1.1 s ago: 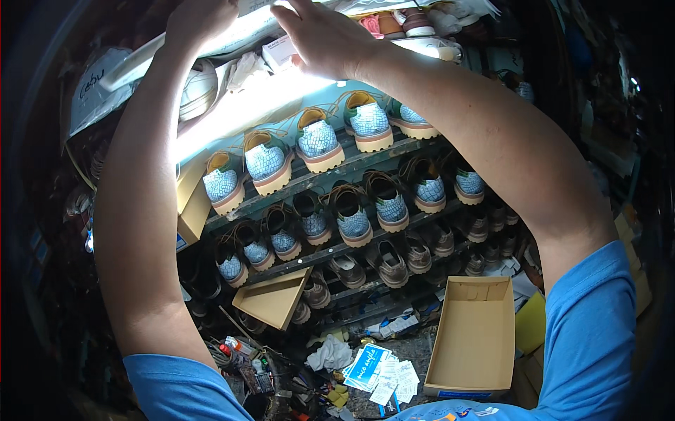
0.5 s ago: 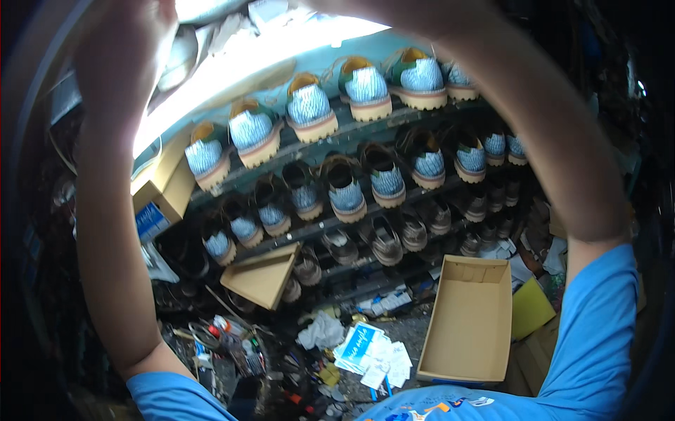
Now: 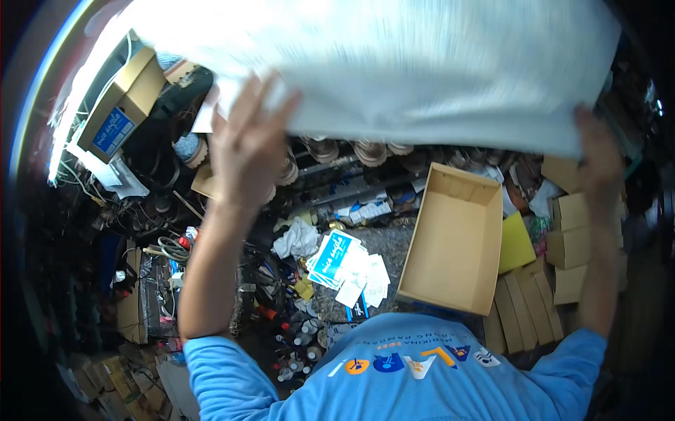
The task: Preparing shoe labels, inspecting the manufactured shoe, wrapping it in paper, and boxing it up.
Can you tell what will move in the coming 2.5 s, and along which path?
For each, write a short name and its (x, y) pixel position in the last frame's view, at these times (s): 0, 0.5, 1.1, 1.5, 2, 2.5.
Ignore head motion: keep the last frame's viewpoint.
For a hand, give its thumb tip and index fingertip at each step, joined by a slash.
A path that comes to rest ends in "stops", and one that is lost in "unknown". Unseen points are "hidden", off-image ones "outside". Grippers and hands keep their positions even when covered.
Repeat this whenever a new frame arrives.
large white paper sheet: (411, 68) (444, 230) (449, 232) (465, 230) (508, 227) (508, 227)
green, brown and black brogue shoe with blue heel: (176, 47) (176, 47) (174, 51) (153, 123) (461, 221) (460, 212)
left hand: (267, 120)/(295, 95) (329, 266)/(340, 245) (175, 51)/(155, 42) (144, 181)/(129, 169) (421, 318)/(413, 255) (462, 266)/(434, 213)
right hand: (599, 147)/(583, 116) (524, 307)/(528, 268) (442, 298)/(447, 257) (459, 290)/(470, 242) (519, 221)/(466, 202) (522, 280)/(524, 248)

